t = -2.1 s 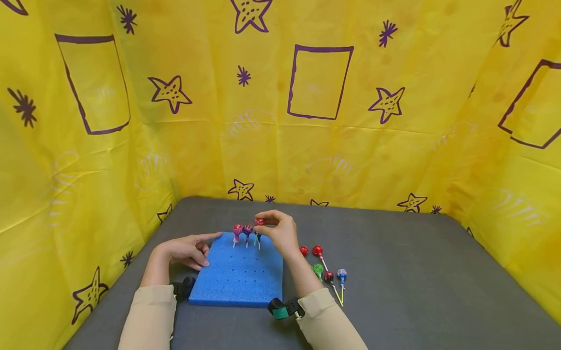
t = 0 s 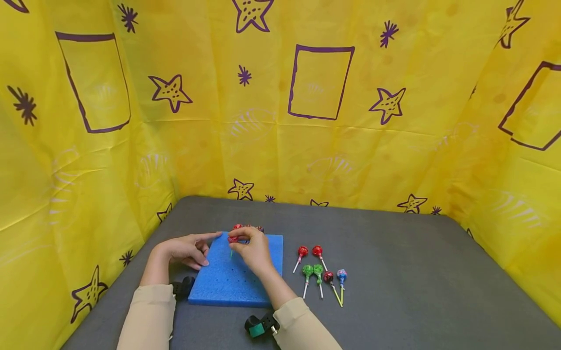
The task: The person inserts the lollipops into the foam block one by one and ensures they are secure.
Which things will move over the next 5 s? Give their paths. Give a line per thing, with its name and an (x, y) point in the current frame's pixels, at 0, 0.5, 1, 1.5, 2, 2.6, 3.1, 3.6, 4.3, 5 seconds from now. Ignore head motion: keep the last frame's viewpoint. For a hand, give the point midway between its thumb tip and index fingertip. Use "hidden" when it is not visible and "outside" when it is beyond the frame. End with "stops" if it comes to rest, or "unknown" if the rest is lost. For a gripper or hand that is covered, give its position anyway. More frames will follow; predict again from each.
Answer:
right hand: (225, 241) (223, 241) (225, 240) (230, 233) (246, 222) (283, 211) (307, 218) (318, 229) (316, 245) (313, 251)

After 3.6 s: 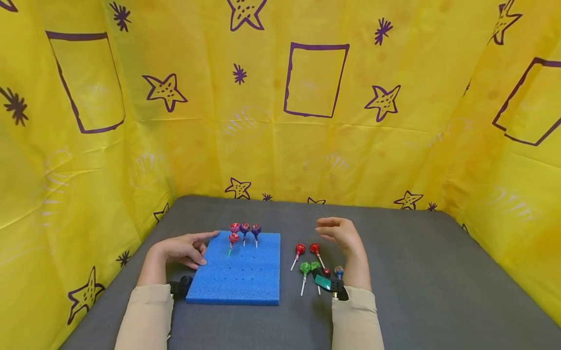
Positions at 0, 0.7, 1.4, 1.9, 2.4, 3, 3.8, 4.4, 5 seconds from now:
red lollipop with white stick: (315, 249) (315, 249) (315, 249) (315, 247) (315, 245) (313, 233) (312, 224) (305, 222) (295, 220)
right hand: (315, 227) (313, 243) (310, 249) (310, 250) (310, 247) (309, 234) (307, 223) (300, 221) (290, 220)

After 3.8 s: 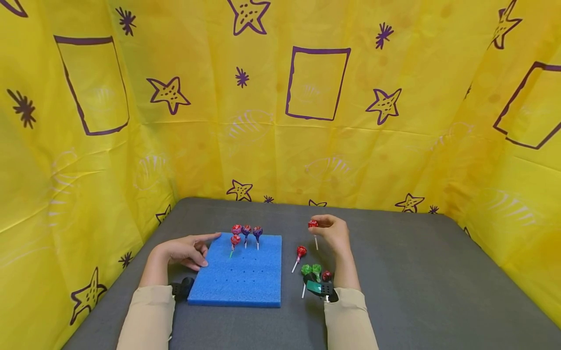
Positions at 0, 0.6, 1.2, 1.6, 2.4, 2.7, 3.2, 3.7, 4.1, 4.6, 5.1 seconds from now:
red lollipop with white stick: (313, 226) (306, 224) (296, 222) (289, 222) (268, 225) (263, 227) (254, 231) (248, 236) (248, 237) (246, 239) (245, 241)
right hand: (309, 225) (301, 223) (291, 222) (283, 222) (263, 225) (256, 226) (247, 232) (241, 237) (241, 239) (239, 240) (237, 243)

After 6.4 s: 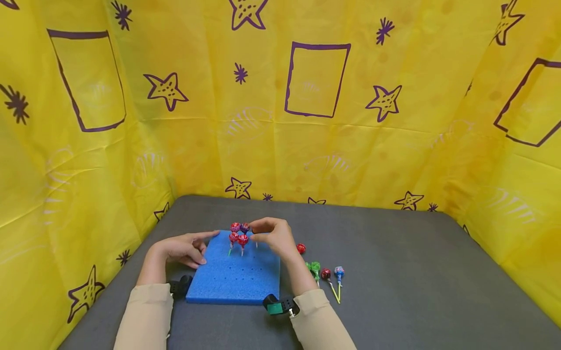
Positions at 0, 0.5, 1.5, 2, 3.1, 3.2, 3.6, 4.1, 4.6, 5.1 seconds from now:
red lollipop with white stick: (301, 249) (301, 249) (301, 249) (301, 249) (299, 250) (299, 250) (298, 248) (296, 243) (292, 236) (288, 229)
right hand: (246, 232) (264, 225) (297, 233) (299, 244) (295, 250) (295, 250) (295, 249) (293, 244) (288, 238) (284, 230)

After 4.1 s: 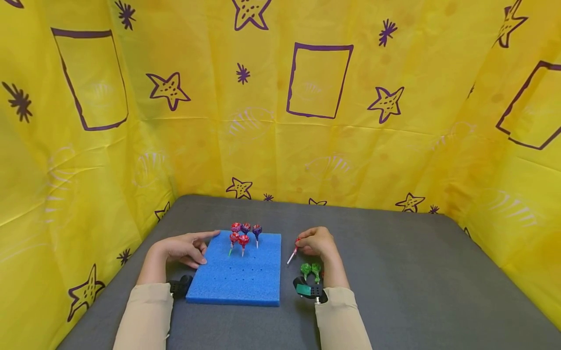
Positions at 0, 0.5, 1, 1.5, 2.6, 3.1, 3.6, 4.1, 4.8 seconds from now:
red lollipop with white stick: (297, 244) (293, 237) (289, 230) (283, 228) (262, 232) (260, 233) (259, 236) (258, 239) (256, 241)
right hand: (294, 244) (289, 238) (285, 230) (278, 227) (257, 233) (255, 235) (252, 237) (250, 240) (249, 242)

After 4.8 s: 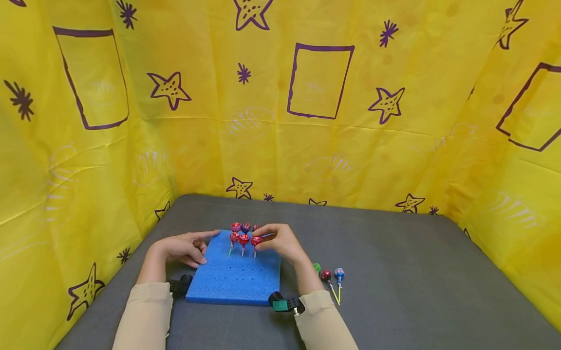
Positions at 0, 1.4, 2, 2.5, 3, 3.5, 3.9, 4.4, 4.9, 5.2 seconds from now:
blue lollipop with yellow stick: (339, 274) (339, 274) (339, 274) (339, 274) (339, 274) (339, 274) (339, 273) (342, 266) (343, 249) (341, 240)
right hand: (250, 242) (290, 225) (325, 237) (344, 253) (339, 269) (336, 273) (336, 274) (338, 268) (339, 251) (335, 241)

